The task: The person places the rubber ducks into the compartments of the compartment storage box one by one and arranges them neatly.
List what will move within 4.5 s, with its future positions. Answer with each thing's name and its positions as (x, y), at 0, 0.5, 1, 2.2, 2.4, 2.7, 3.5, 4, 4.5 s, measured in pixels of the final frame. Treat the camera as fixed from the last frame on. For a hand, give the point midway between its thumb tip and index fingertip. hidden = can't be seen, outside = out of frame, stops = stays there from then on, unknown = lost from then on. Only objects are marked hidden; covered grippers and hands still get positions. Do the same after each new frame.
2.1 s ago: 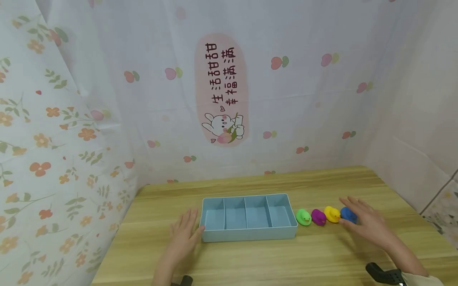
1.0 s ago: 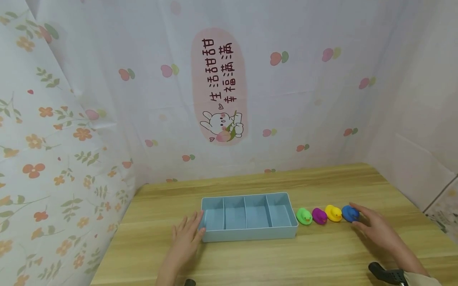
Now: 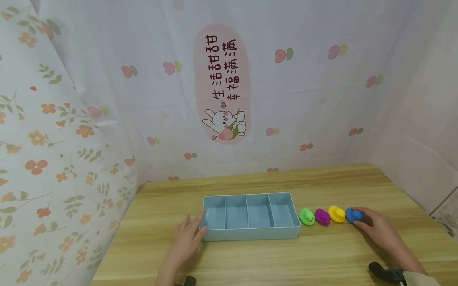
blue rubber duck: (354, 215) (357, 215) (350, 209) (324, 205) (319, 204) (313, 205) (290, 204) (279, 203) (270, 202)
right hand: (357, 215) (360, 215) (353, 210) (328, 205) (323, 205) (316, 206) (293, 204) (283, 203) (273, 203)

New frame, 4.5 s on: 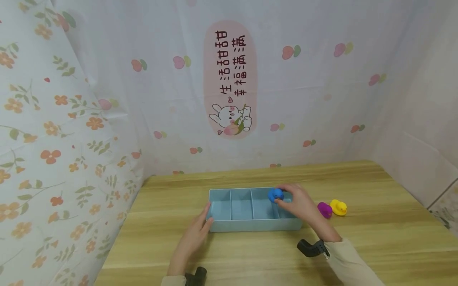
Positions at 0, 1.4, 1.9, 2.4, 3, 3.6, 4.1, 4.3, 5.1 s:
blue rubber duck: (276, 195) (242, 195) (226, 197) (220, 204) (219, 208) stops
right hand: (278, 196) (242, 196) (225, 198) (220, 206) (220, 210) (221, 211) (219, 207) (219, 206) (236, 200)

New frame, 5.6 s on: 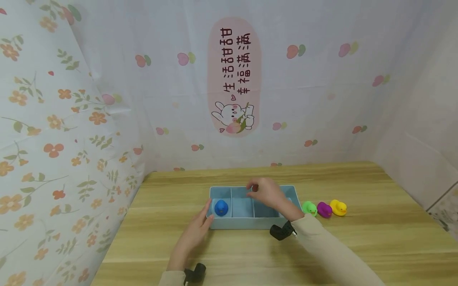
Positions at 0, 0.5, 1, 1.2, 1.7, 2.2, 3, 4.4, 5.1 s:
right hand: (249, 194) (262, 194) (272, 194) (277, 195) (287, 196) (307, 195) (334, 202) (340, 209) (341, 205)

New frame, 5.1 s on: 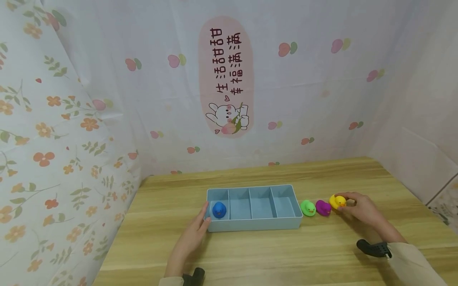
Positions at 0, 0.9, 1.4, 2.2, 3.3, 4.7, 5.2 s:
yellow rubber duck: (338, 202) (332, 195) (320, 193) (301, 194) (279, 195) (248, 198) (240, 202)
right hand: (340, 203) (334, 196) (322, 195) (304, 195) (281, 197) (250, 201) (241, 205)

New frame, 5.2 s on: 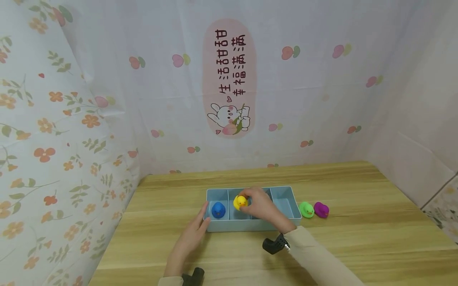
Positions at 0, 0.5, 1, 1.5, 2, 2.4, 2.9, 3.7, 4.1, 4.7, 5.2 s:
right hand: (242, 205) (239, 207) (240, 209) (240, 212) (239, 209) (243, 202) (252, 198) (272, 196) (284, 197) (298, 197) (311, 199)

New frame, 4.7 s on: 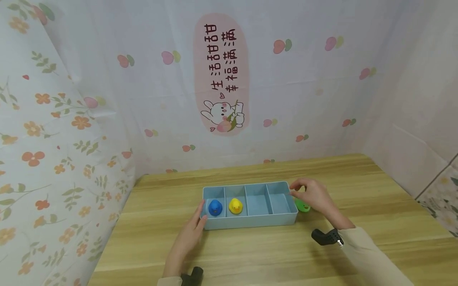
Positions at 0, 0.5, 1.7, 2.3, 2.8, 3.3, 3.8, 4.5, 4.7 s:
purple rubber duck: (318, 204) (318, 204) (318, 203) (318, 203) (318, 202) (317, 199) (319, 196) (312, 192) (310, 192)
right hand: (293, 192) (306, 194) (318, 206) (320, 206) (320, 205) (320, 202) (321, 197) (316, 195) (313, 194)

